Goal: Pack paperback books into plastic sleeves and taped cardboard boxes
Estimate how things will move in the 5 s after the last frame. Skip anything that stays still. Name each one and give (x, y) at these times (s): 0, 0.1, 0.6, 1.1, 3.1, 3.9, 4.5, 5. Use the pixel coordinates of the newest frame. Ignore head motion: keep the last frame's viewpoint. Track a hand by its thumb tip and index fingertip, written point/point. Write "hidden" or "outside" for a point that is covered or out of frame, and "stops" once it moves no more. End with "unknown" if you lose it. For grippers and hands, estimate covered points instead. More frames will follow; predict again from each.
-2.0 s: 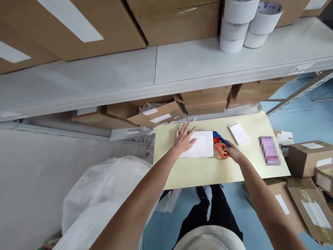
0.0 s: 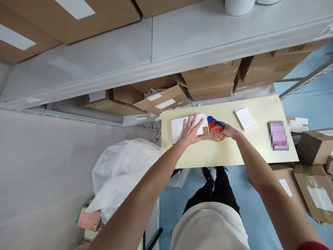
small taped cardboard box: (190, 128) (189, 128) (188, 129) (175, 153) (193, 129) (202, 140) (197, 141) (196, 141)
orange and blue tape dispenser: (216, 129) (216, 130) (204, 157) (205, 168) (215, 7) stops
left hand: (205, 137)/(200, 119) (207, 136)/(203, 119) (206, 132)/(202, 116) (199, 192)/(201, 171) (177, 143)/(178, 141) (184, 146)/(180, 135) (217, 135)/(220, 128) (237, 130)/(236, 126)
right hand: (219, 133)/(215, 123) (221, 136)/(216, 124) (212, 161)/(207, 149) (208, 179)/(208, 163) (207, 145)/(209, 130) (215, 143)/(223, 131) (247, 135)/(244, 124) (253, 127)/(244, 125)

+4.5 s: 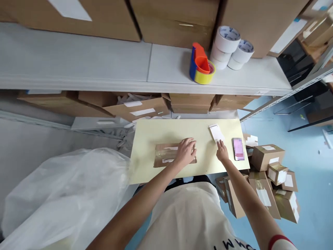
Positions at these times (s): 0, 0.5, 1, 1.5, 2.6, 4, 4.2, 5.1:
white adhesive label: hidden hidden hidden hidden (208, 127) (216, 134) (209, 144) (155, 206)
left hand: (195, 149)/(198, 143) (211, 145)/(210, 141) (214, 139)/(212, 141) unknown
right hand: (218, 149)/(216, 140) (222, 143)/(216, 141) (224, 139)/(222, 142) (226, 136)/(227, 129) (216, 132)/(214, 135) (219, 134)/(224, 125) (211, 149)/(225, 136) (159, 216)/(158, 208)

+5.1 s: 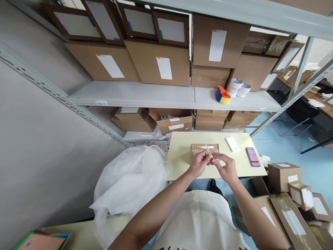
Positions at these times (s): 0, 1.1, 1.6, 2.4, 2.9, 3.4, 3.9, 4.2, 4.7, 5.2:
white adhesive label: (210, 153) (208, 143) (215, 132) (201, 142) (203, 147) (207, 156) (206, 151) stops
white label backing paper: hidden (215, 148) (173, 134) hidden hidden hidden hidden hidden hidden hidden
left hand: (213, 154)/(210, 159) (213, 147)/(211, 152) (169, 137)/(167, 139) (201, 152)/(197, 144) (195, 143)/(193, 148) (197, 153)/(196, 152) (197, 151)/(193, 147) (196, 151)/(192, 147) (193, 152)/(188, 147) (201, 158)/(201, 146)
right hand: (212, 159)/(210, 157) (218, 144)/(217, 148) (223, 135)/(224, 139) (206, 139)/(207, 144) (211, 147)/(210, 146) (214, 154)/(214, 154) (213, 147)/(212, 149) (212, 149)/(212, 150) (215, 151)/(214, 153) (211, 157)/(211, 149)

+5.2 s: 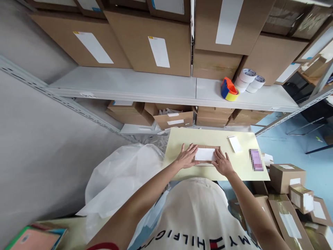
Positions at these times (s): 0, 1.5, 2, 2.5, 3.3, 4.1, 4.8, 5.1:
small taped cardboard box: (205, 155) (245, 172) outside outside hidden hidden hidden hidden
white adhesive label: (205, 154) (246, 173) (332, 227) outside hidden hidden hidden hidden
left hand: (200, 163)/(200, 149) (236, 155)/(232, 153) (332, 202)/(329, 198) (303, 193)/(300, 184) (209, 200)/(206, 187) outside/(116, 243) outside outside
right hand: (211, 161)/(212, 152) (270, 180)/(264, 177) outside outside (227, 186)/(222, 181) (145, 223)/(140, 222) outside outside

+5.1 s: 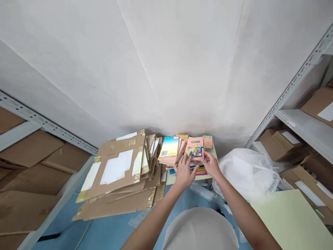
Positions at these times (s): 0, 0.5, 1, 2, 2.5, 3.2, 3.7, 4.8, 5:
pink illustrated paperback book: (195, 149) (200, 154) (252, 190) outside outside outside outside outside outside
left hand: (196, 165)/(192, 156) (198, 172)/(192, 162) (246, 197)/(243, 194) outside outside outside outside outside outside
right hand: (201, 157)/(201, 151) (206, 159)/(206, 160) (264, 206)/(258, 199) outside outside outside outside outside outside

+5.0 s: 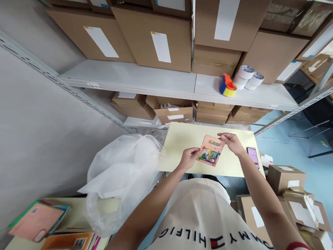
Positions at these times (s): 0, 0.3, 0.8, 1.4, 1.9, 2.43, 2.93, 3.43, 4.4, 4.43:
pink illustrated paperback book: (211, 150) (212, 143) (218, 141) (198, 142) (177, 142) (175, 136) (177, 134) (176, 134) hidden hidden
left hand: (203, 151)/(203, 151) (204, 145)/(204, 145) (209, 147)/(207, 144) (190, 153)/(191, 144) (172, 151)/(174, 145) (171, 144)/(172, 139) (172, 143)/(173, 137) (171, 144)/(171, 139) (228, 86)/(226, 87) (228, 88)/(226, 89)
right hand: (220, 136)/(216, 136) (223, 150)/(219, 144) (226, 145)/(222, 144) (205, 146)/(205, 145) (183, 146)/(184, 146) (180, 143)/(181, 139) (181, 142)/(182, 137) (181, 143)/(186, 140) (231, 89)/(234, 87) (232, 92)/(235, 88)

